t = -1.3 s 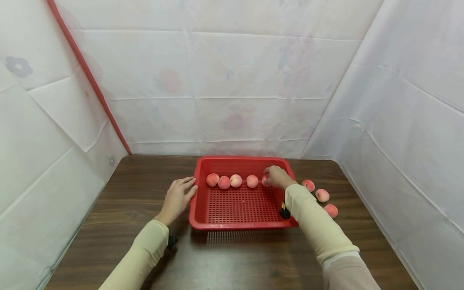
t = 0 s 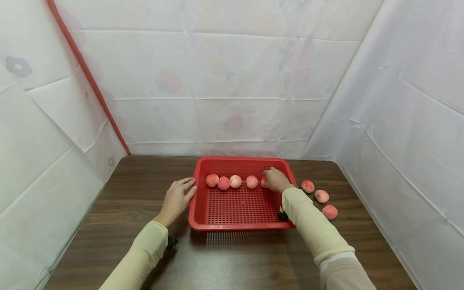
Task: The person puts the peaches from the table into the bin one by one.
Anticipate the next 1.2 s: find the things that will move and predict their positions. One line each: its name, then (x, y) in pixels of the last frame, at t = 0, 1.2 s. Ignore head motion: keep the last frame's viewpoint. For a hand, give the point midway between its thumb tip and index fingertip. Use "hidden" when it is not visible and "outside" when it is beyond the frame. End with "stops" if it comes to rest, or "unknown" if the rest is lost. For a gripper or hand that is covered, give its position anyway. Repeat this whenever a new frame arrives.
right hand: (258, 180) (261, 171)

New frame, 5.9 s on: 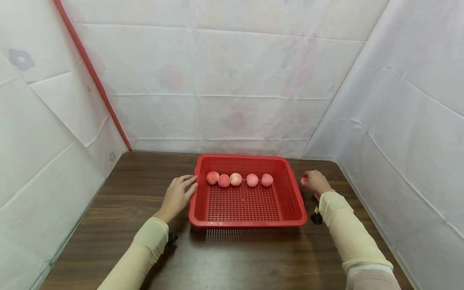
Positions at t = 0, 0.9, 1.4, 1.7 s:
reddish peach with dark stem: (305, 181) (309, 168) (303, 159) (295, 154)
right hand: (300, 183) (303, 169) (296, 158) (287, 153)

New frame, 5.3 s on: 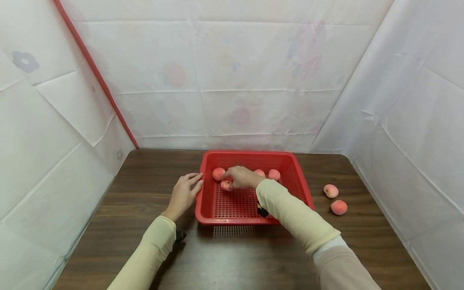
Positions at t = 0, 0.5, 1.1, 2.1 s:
right hand: (218, 183) (217, 184) (220, 182) (232, 173)

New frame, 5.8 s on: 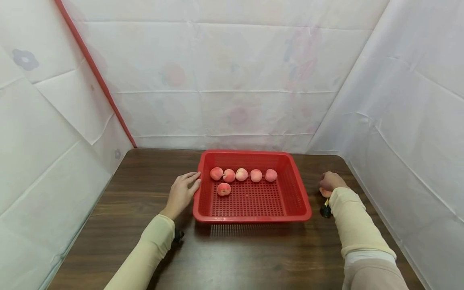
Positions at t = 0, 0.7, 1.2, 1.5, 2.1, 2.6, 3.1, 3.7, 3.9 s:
pale yellow-pink peach: (326, 191) (325, 191) (325, 191) (327, 189) (328, 182) (329, 177) (326, 168) (319, 159) (315, 157)
right hand: (317, 185) (323, 191) (322, 192) (324, 190) (324, 181) (325, 176) (321, 167) (313, 158) (310, 156)

